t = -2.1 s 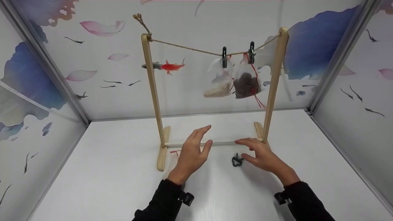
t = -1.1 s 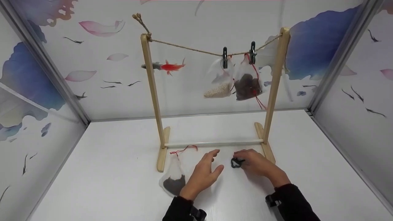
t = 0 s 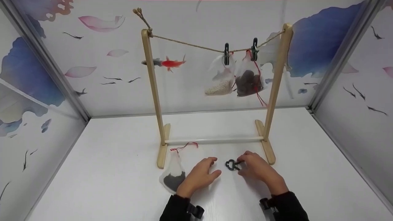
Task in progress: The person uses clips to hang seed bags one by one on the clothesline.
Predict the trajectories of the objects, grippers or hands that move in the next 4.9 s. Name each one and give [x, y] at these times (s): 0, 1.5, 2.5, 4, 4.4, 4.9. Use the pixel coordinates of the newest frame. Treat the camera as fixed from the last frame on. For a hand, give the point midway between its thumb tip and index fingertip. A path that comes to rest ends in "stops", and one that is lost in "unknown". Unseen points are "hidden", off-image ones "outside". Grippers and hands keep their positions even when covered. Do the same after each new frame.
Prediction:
dark green plastic clip: [232, 165] [225, 164] [220, 163] [224, 161] [225, 160] [224, 156]
left hand: [221, 165] [227, 163] [227, 165] [231, 163] stops
right hand: [241, 169] [235, 166] [231, 165] [232, 164] [232, 162] [230, 157]

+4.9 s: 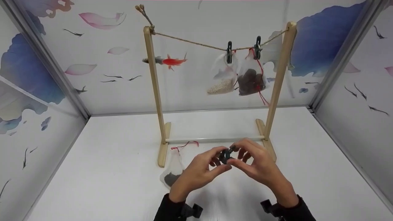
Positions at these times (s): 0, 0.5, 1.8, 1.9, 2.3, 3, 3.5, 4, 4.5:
dark green plastic clip: [226, 155] [228, 154] [237, 154] [236, 154] [236, 153] [236, 154] [236, 154] [237, 153] [238, 151]
mesh bag of fine black seeds: [173, 171] [173, 171] [173, 171] [173, 171] [177, 172] [180, 173] [180, 168] [182, 158] [184, 152]
left hand: [233, 159] [232, 157] [184, 142] [181, 145] [178, 152] [178, 157] [180, 155] [182, 147] [184, 141]
right hand: [232, 156] [236, 154] [244, 153] [243, 153] [242, 153] [242, 153] [242, 153] [243, 152] [245, 150]

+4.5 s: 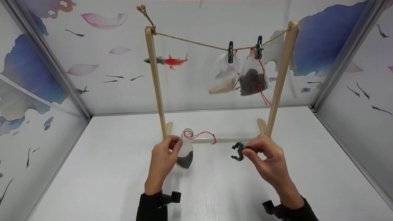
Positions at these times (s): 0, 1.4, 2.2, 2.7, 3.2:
dark green plastic clip: [239, 151] [233, 82] [203, 42] [197, 43] [196, 42]
mesh bag of fine black seeds: [185, 152] [179, 108] [184, 80] [183, 77] [187, 73]
left hand: [185, 141] [180, 96] [183, 66] [182, 65] [186, 61]
right hand: [246, 150] [242, 79] [207, 32] [200, 34] [199, 33]

